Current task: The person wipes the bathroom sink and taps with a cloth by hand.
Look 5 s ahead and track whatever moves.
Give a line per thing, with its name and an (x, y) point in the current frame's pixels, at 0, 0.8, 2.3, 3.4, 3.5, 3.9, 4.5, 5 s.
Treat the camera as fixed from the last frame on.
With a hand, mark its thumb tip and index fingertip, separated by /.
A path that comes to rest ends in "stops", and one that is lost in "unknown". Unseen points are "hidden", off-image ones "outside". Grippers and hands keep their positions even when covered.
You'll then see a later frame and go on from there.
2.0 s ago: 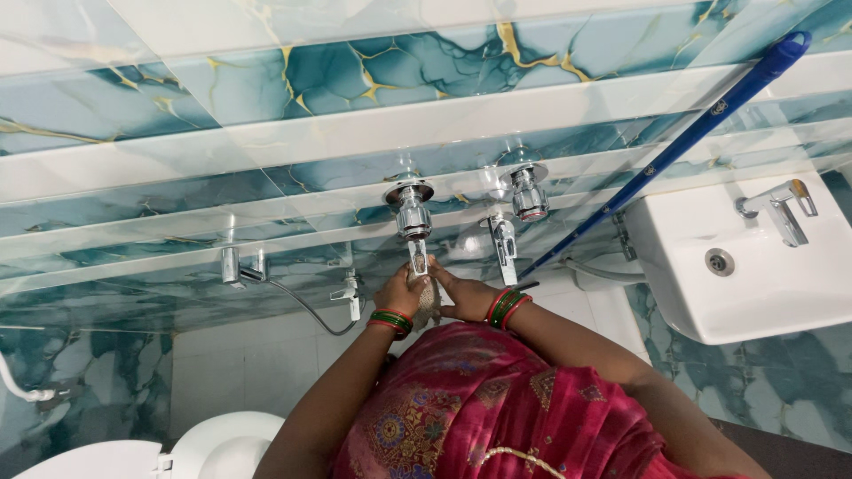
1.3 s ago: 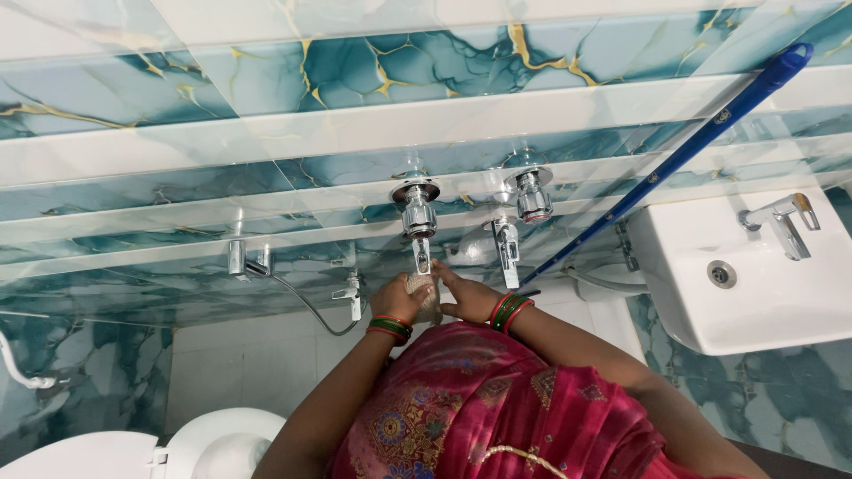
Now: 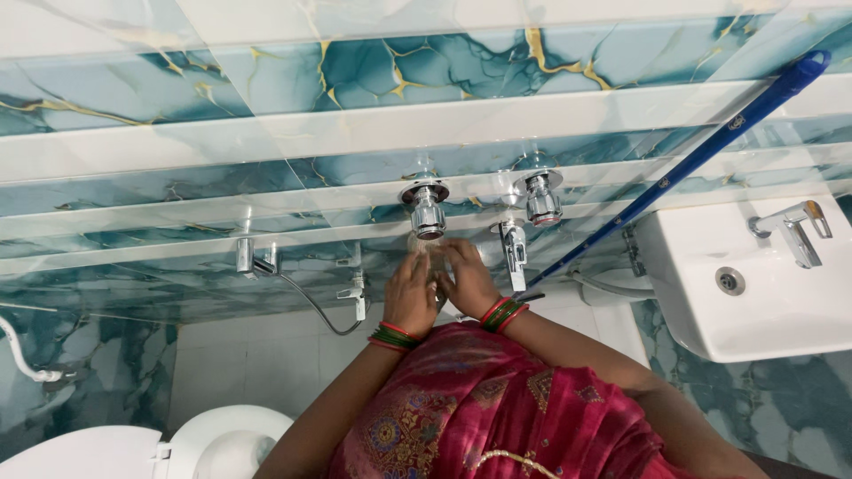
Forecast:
beige woven cloth: (429, 255) (419, 245) (438, 266) (437, 255) (439, 256) (440, 273) (419, 249) (442, 265)
left hand: (429, 286)/(421, 252) (460, 303)/(427, 242) (445, 285)/(430, 233) (435, 261)/(428, 234) (435, 260)/(431, 235) (440, 260)/(438, 240) (442, 285)/(441, 258) (438, 259)/(434, 245)
right hand: (442, 273)/(437, 244) (441, 282)/(439, 237) (443, 275)/(441, 230) (435, 284)/(444, 232) (435, 285)/(445, 231) (442, 291)/(441, 239) (442, 290)/(443, 253) (443, 255)/(447, 232)

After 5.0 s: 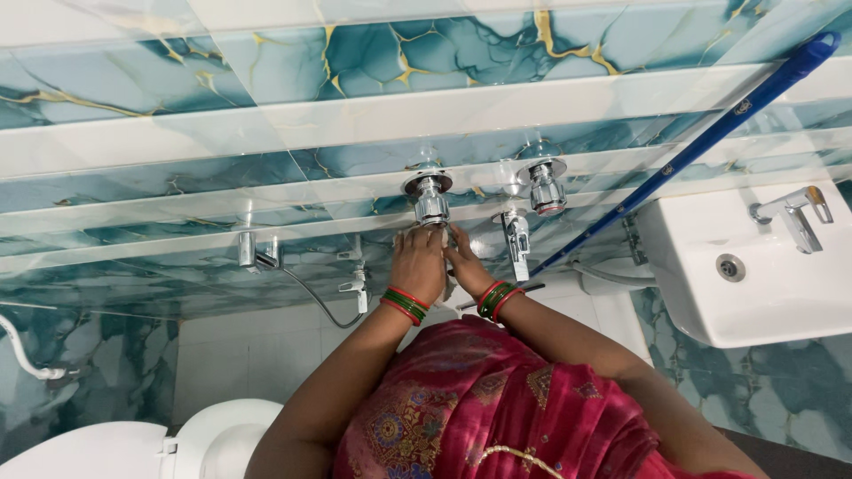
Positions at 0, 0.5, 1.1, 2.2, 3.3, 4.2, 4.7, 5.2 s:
beige woven cloth: (443, 259) (438, 258) (437, 270) (430, 258) (423, 258) (436, 276) (432, 277) (449, 293)
left hand: (440, 254)/(436, 239) (434, 254)/(428, 224) (430, 259)/(426, 228) (432, 291)/(423, 243) (445, 309)/(417, 246) (434, 314)/(431, 269) (431, 322)/(431, 277) (441, 313)/(436, 289)
right hand: (445, 249)/(449, 226) (435, 250)/(444, 224) (433, 266)/(443, 236) (436, 291)/(443, 232) (436, 298)/(440, 235) (436, 308)/(448, 247) (440, 306)/(445, 255) (450, 305)/(455, 294)

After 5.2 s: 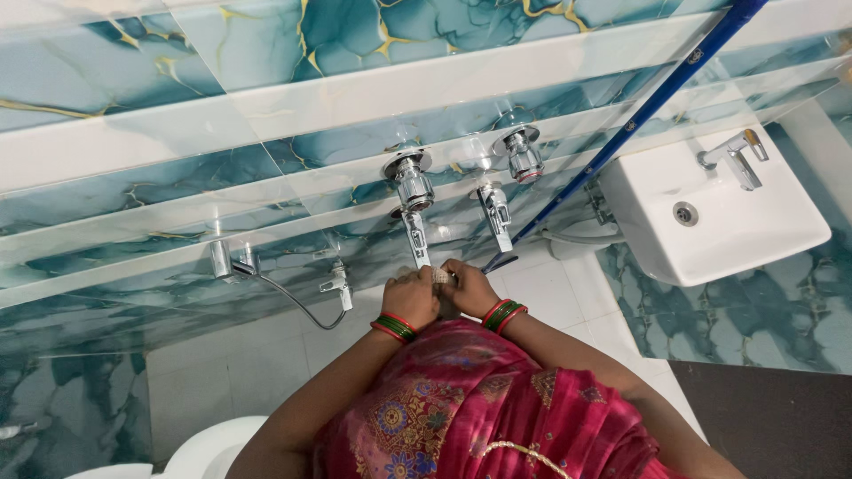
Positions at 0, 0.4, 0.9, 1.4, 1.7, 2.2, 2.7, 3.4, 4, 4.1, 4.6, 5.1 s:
beige woven cloth: (438, 277) (470, 276) (537, 265) (545, 213) (530, 200) (512, 201) (510, 197) (508, 190) (510, 194) (510, 195) (512, 198) (510, 202)
left hand: (433, 297)/(424, 274) (463, 295)/(458, 266) (521, 261)/(511, 250) (525, 199)/(509, 177) (540, 223)/(522, 197) (525, 229)/(508, 190) (517, 213)/(507, 187) (513, 232)/(512, 197) (508, 222)/(511, 184) (507, 223)/(511, 184) (514, 258)/(518, 203) (515, 252)/(516, 205)
right hand: (441, 288)/(443, 276) (467, 286)/(471, 276) (541, 263)/(549, 253) (561, 187)/(567, 168) (543, 219)/(544, 189) (522, 213)/(520, 195) (520, 213)/(516, 193) (522, 230)/(524, 192) (514, 236)/(520, 192) (510, 237)/(517, 188) (514, 256)/(532, 200) (518, 262)/(527, 206)

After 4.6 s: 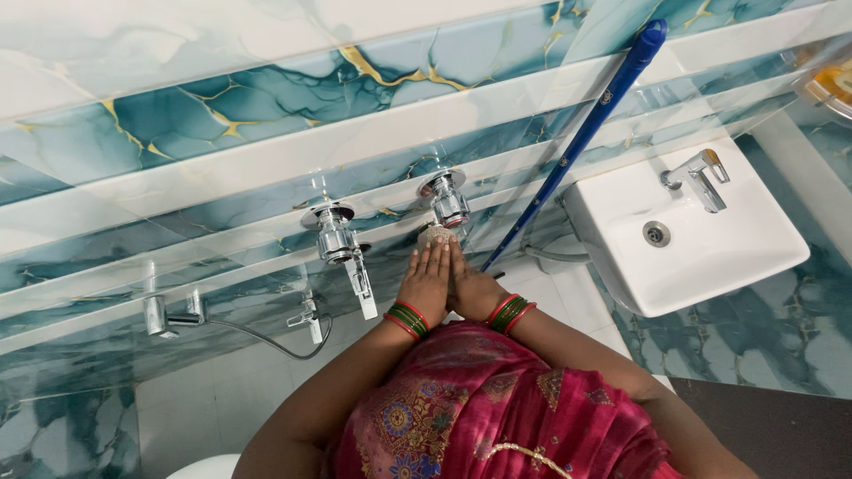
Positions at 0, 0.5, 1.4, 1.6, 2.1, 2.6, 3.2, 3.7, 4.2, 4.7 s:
beige woven cloth: (437, 238) (438, 242) (454, 267) (460, 275) (439, 235) (440, 245) (438, 243) (430, 247) (440, 259) (445, 260)
left hand: (446, 298)/(442, 244) (451, 290)/(444, 244) (445, 275)/(450, 231) (448, 266)/(455, 233) (457, 275)/(464, 251) (453, 299)/(463, 261) (445, 286)/(463, 247) (449, 286)/(464, 256) (455, 305)/(447, 255) (463, 298)/(443, 254)
right hand: (444, 297)/(458, 239) (449, 302)/(454, 245) (447, 271)/(462, 222) (446, 269)/(458, 228) (454, 301)/(454, 271) (454, 303)/(464, 261) (454, 300)/(455, 266) (453, 301)/(448, 265) (460, 295)/(450, 257) (466, 297)/(465, 278)

